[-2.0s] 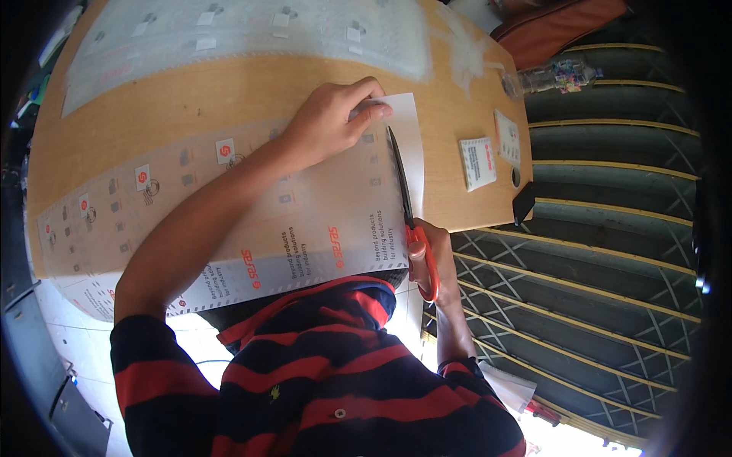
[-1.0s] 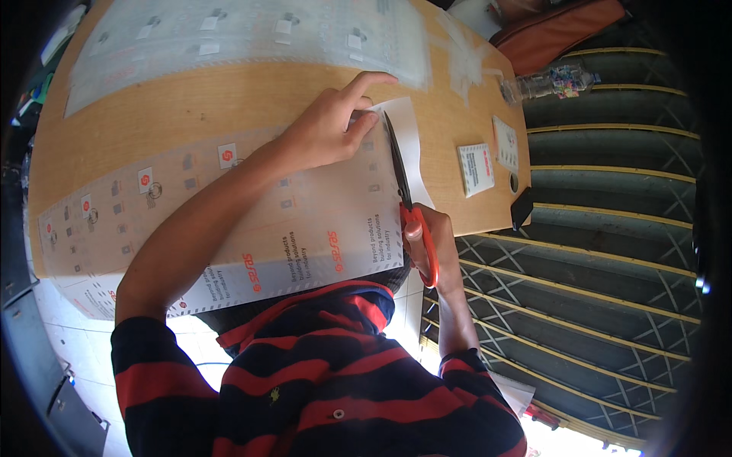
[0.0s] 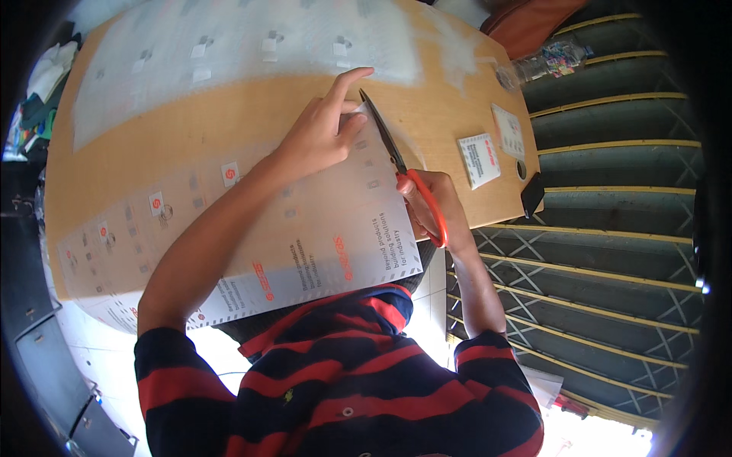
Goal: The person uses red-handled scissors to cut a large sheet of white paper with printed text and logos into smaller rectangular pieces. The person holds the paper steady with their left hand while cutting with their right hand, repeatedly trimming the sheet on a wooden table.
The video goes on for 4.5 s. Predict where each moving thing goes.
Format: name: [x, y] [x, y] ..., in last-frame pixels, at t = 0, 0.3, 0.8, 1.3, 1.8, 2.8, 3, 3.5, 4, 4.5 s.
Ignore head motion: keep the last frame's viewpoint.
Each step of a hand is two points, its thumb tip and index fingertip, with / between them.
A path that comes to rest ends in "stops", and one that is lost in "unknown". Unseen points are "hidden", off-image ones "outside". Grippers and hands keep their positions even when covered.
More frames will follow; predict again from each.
red-handled scissors: [403, 170] [429, 162] [423, 144] [483, 75] [466, 49] [476, 178] [440, 279] [410, 285] [405, 279] [403, 272]
large translucent printed sheet: [263, 234] [260, 230] [261, 218] [255, 217] [241, 227] [267, 209] [279, 209] [285, 211] stops
narrow blank paper strip: [406, 149] [406, 149] [448, 131] [471, 121] [460, 76] hidden hidden hidden hidden hidden
left hand: [357, 119]/[367, 73] [351, 121]/[364, 86] [352, 124]/[363, 92] [347, 121]/[359, 91] [360, 128]/[371, 97] [323, 107]/[318, 104] [331, 109]/[327, 102] [327, 104]/[322, 97] stops
right hand: [394, 180]/[407, 206] [411, 175]/[427, 191] [425, 161]/[440, 148] [473, 93]/[487, 94] [466, 60]/[477, 59] [464, 193]/[449, 195] [461, 301]/[421, 293] [420, 309]/[412, 307] [404, 298]/[408, 300] [410, 291]/[408, 299]

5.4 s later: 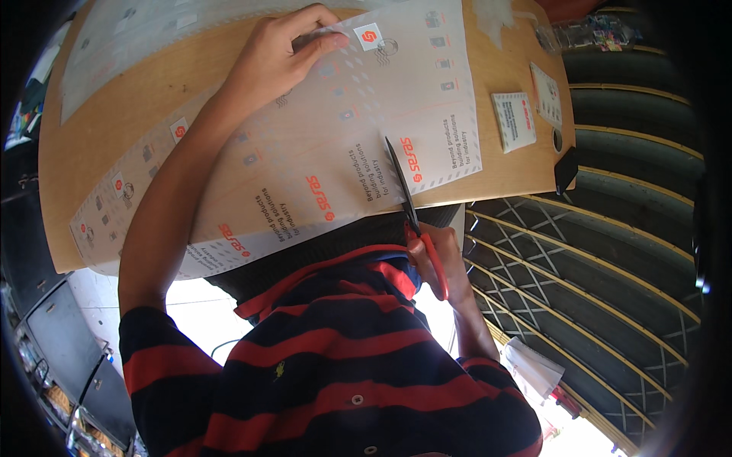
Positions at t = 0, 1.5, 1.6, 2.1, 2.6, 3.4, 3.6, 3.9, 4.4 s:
red-handled scissors: [413, 222] [420, 201] [425, 201] [424, 192] [424, 182] [421, 167] [410, 156] [413, 153] [406, 134]
large translucent printed sheet: [280, 166] [258, 172] [252, 173] [240, 179] [230, 179] [213, 184] stops
left hand: [338, 40]/[330, 31] [342, 35]/[336, 35] [342, 31]/[337, 34] [344, 32]/[338, 36] [346, 32]/[341, 34] [348, 30]/[343, 32] [351, 37]/[345, 39] [349, 27]/[343, 36] [338, 34]/[334, 46]
right hand: [405, 243]/[418, 254] [399, 223]/[422, 229] [405, 223]/[426, 229] [422, 216]/[425, 229] [419, 205]/[432, 218] [410, 184]/[427, 207] [406, 179]/[423, 198] [400, 171]/[423, 196] [403, 142]/[421, 175]

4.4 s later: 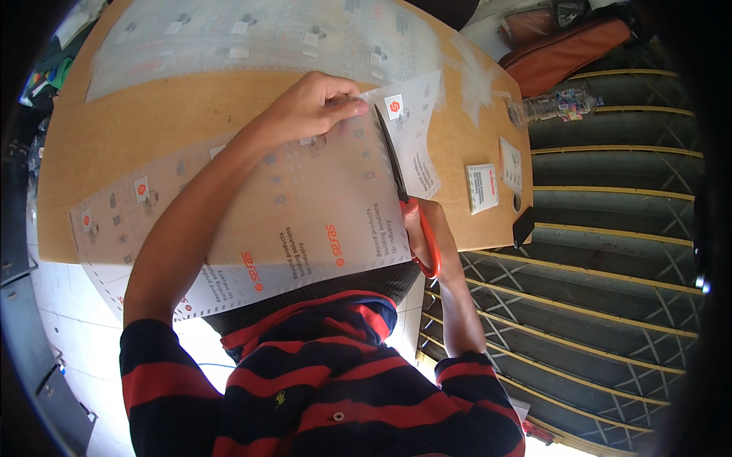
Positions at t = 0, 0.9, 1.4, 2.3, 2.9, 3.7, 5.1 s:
red-handled scissors: [404, 197] [400, 174] [434, 186] [445, 202] [436, 249] [396, 289] [390, 285]
translucent paper piece with square red logo: hidden [412, 146] [402, 153] [413, 161] [399, 142] [386, 202] [382, 207]
left hand: [364, 107]/[356, 115] [365, 112]/[351, 121] [353, 120]/[345, 111] [363, 108]/[356, 101] [348, 129]/[352, 102] [325, 218]/[333, 172] [319, 221]/[321, 176]
right hand: [406, 202]/[409, 230] [402, 180]/[405, 213] [412, 195]/[425, 216] [434, 211]/[449, 211] [414, 265]/[422, 251] [402, 302]/[386, 309] [383, 296]/[383, 303]

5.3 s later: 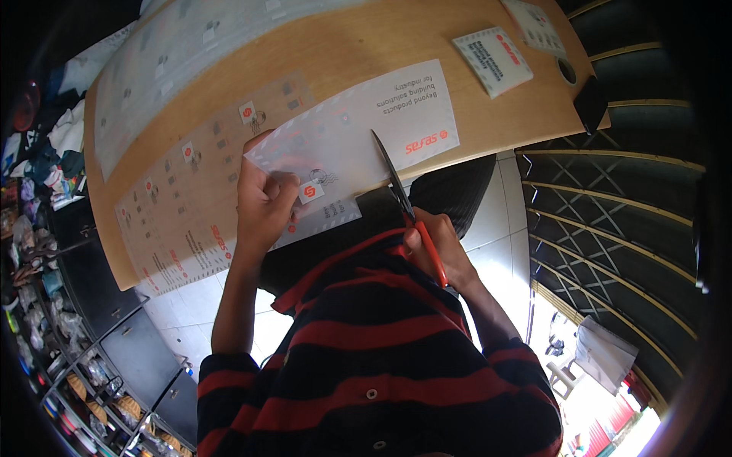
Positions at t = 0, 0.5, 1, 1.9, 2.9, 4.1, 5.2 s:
red-handled scissors: [412, 216] [411, 213] [406, 205] [399, 194] [396, 190] [392, 191] [538, 144]
translucent paper piece with square red logo: [347, 139] [344, 140] [340, 142] [326, 154] [326, 157] [315, 156] [483, 123]
translucent paper piece with printed text: hidden hidden hidden hidden [407, 123] [411, 119] [389, 80]
left hand: [291, 177]/[278, 136] [293, 178]/[282, 137] [294, 180]/[284, 135] [292, 183]/[286, 136] [295, 184]/[290, 138] [284, 179]/[271, 140] [400, 149]/[398, 110]
right hand: [397, 233]/[413, 237] [393, 230]/[413, 234] [393, 225]/[410, 234] [385, 208]/[405, 226] [389, 195]/[402, 232] [381, 208]/[402, 227] [505, 152]/[500, 157]

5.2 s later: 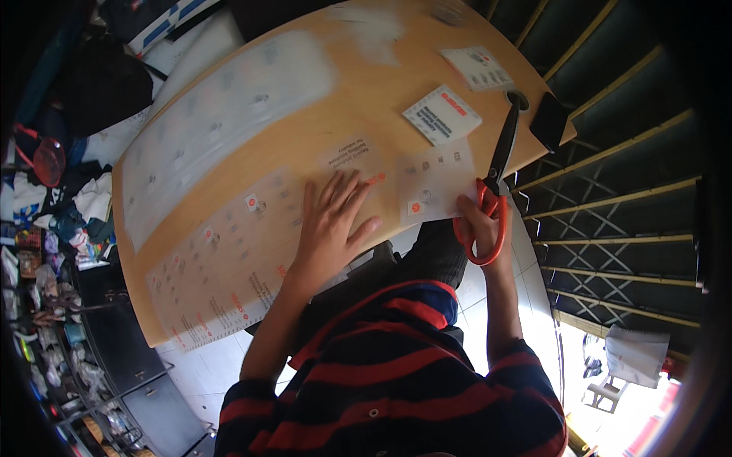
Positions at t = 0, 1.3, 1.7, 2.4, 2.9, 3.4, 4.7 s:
red-handled scissors: [492, 183] [479, 142] [410, 188] [359, 247] [543, 244] [599, 233] [590, 185]
large translucent printed sheet: [234, 263] [234, 263] [234, 263] [224, 280] [318, 291] [412, 285] [441, 264]
translucent paper piece with square red logo: [437, 181] [410, 173] [324, 231] [158, 316] [156, 301] [158, 293] [158, 293]
translucent paper piece with printed text: [355, 163] hidden [324, 173] [324, 173] [324, 173] [325, 199] [159, 298]
left hand: [375, 218]/[368, 186] [379, 181]/[373, 169] [282, 251]/[279, 239] [157, 328]/[150, 332] [160, 288]/[144, 285] [339, 243]/[337, 208] [172, 315]/[162, 298]
right hand: [463, 199]/[462, 205] [453, 171]/[461, 173] [389, 214]/[399, 215] [347, 275]/[363, 256] [489, 276]/[496, 259] [566, 246]/[569, 234] [547, 204]/[541, 170]

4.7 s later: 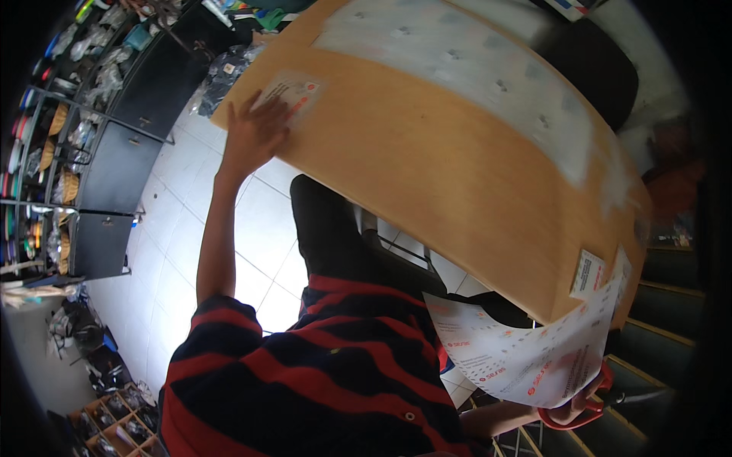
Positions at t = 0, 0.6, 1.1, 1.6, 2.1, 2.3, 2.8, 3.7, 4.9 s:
red-handled scissors: [603, 398] [646, 397] [547, 309] [527, 317] [471, 353] [462, 355] [496, 352] [493, 357] [489, 321]
large translucent printed sheet: [532, 354] [553, 326] [450, 212] [446, 206] [461, 200] [471, 210] [471, 204] [473, 201] [473, 199]
left hand: [274, 126]/[286, 104] [488, 283]/[501, 267] [468, 117]/[445, 112] [498, 137]/[482, 127] [505, 128]/[491, 115] [507, 241]/[529, 209] [490, 267]/[537, 239] [505, 262]/[537, 232] [510, 256]/[535, 222]
right hand: [580, 382]/[597, 365] [624, 375]/[637, 361] [520, 301]/[527, 311] [517, 314]/[506, 322] [474, 367]/[443, 356] [466, 370]/[437, 364] [499, 363]/[464, 367] [495, 365]/[467, 367] [491, 326]/[464, 348]

